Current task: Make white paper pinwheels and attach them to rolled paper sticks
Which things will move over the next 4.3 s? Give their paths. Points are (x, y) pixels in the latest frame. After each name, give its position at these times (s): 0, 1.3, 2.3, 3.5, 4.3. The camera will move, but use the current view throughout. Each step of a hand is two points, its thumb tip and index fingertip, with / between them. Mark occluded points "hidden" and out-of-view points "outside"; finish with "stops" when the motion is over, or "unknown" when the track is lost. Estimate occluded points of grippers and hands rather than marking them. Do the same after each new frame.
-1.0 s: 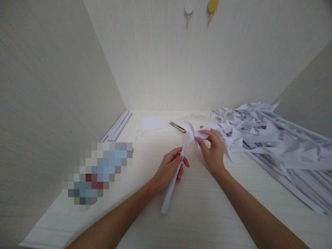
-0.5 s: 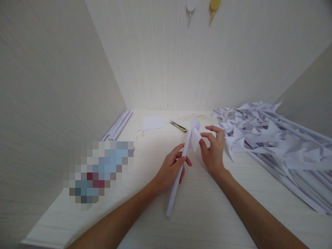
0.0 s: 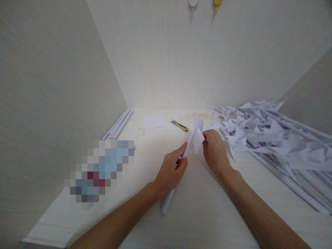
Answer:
white paper pinwheel on rolled stick: (185, 154) (182, 158) (175, 156) (276, 112) (278, 115)
left hand: (186, 159)/(188, 143) (186, 148)/(192, 138) (177, 140)/(174, 135) (174, 142)/(173, 138) (175, 143)/(174, 138)
right hand: (205, 139)/(199, 140) (199, 144)/(191, 146) (173, 172)/(184, 180) (284, 117)/(283, 122) (284, 119)/(283, 122)

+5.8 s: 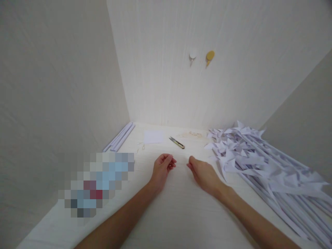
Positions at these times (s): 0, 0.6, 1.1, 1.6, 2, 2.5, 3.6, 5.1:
left hand: (174, 155)/(172, 159) (164, 142)/(164, 143) (162, 139)/(161, 143) (160, 137)/(160, 140) (161, 138)/(161, 140) (162, 142)/(159, 143) (160, 147)/(156, 141) (160, 147)/(156, 141)
right hand: (190, 163)/(190, 167) (181, 169)/(182, 174) (181, 170)/(182, 174) (181, 170)/(181, 174) (180, 171)/(181, 174) (181, 159)/(178, 160) (158, 135)/(162, 131) unknown

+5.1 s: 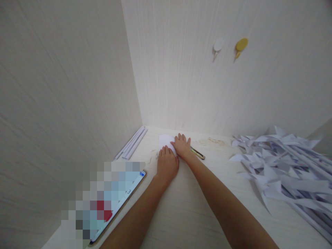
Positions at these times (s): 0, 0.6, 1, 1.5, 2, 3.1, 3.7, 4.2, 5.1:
square white paper sheet: (168, 142) (168, 142) (168, 141) (168, 141) (168, 141) (167, 145) (176, 138) (203, 171) (201, 199)
left hand: (175, 157)/(170, 149) (175, 157)/(170, 147) (174, 156)/(171, 145) (174, 155)/(172, 144) (174, 156)/(174, 144) (151, 149)/(152, 141) (163, 146)/(159, 137) (196, 171)/(193, 170) (186, 183)/(179, 189)

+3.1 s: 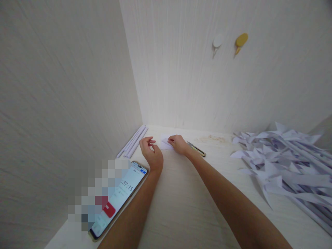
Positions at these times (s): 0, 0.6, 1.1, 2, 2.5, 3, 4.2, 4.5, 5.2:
square white paper sheet: (168, 143) (177, 135) (204, 167) (202, 193) (202, 189) (191, 190) (193, 188) (199, 188) (214, 212)
left hand: (152, 147)/(153, 139) (164, 144)/(160, 135) (197, 167)/(194, 166) (188, 179)/(181, 186) (197, 217)/(199, 165) (209, 194)/(194, 174) (181, 176)/(202, 199) (202, 191)/(199, 193) (219, 227)/(215, 217)
right hand: (168, 141)/(167, 145) (184, 129)/(183, 131) (220, 163)/(222, 163) (219, 191)/(215, 191) (198, 203)/(195, 193) (185, 224)/(192, 229) (208, 192)/(212, 199) (202, 206)/(208, 210) (221, 197)/(212, 180)

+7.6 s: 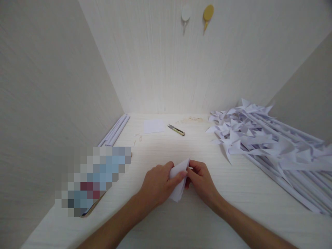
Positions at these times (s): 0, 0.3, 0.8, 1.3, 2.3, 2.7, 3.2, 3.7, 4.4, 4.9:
square white paper sheet: (179, 179) (177, 177) (179, 179) (179, 178) (182, 178) (180, 176) (182, 166) (173, 158) (171, 158) (170, 158)
left hand: (183, 170)/(173, 176) (182, 168)/(170, 174) (181, 168)/(174, 175) (182, 168)/(171, 173) (185, 171)/(172, 173) (183, 170)/(170, 171) (175, 162)/(169, 166) (158, 145)/(164, 146) (153, 144)/(160, 144) (152, 144)/(159, 147)
right hand: (179, 168)/(180, 176) (184, 163)/(180, 172) (183, 166)/(178, 168) (184, 159)/(176, 169) (189, 156)/(178, 167) (186, 156)/(177, 166) (197, 148)/(189, 156) (193, 152)/(186, 154) (190, 153)/(183, 155) (191, 154)/(183, 152)

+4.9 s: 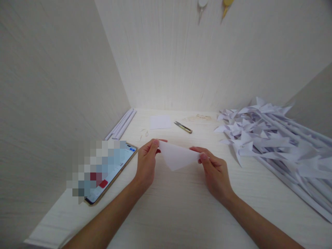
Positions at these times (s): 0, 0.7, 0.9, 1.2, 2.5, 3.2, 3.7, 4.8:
square white paper sheet: (177, 156) (179, 159) (179, 158) (178, 158) (186, 159) stops
left hand: (159, 139)/(166, 143) (163, 141)/(167, 145) (163, 142)/(170, 145) (162, 141)/(167, 146) (180, 150)/(180, 148) (179, 151)/(180, 151) (169, 142)/(178, 152) (174, 143)/(181, 150)
right hand: (199, 153)/(191, 150) (202, 151)/(194, 153) (200, 150)/(194, 153) (198, 150)/(194, 156) (184, 160)/(182, 157) (184, 160)/(181, 159) (183, 162)/(181, 161) (205, 148)/(196, 150)

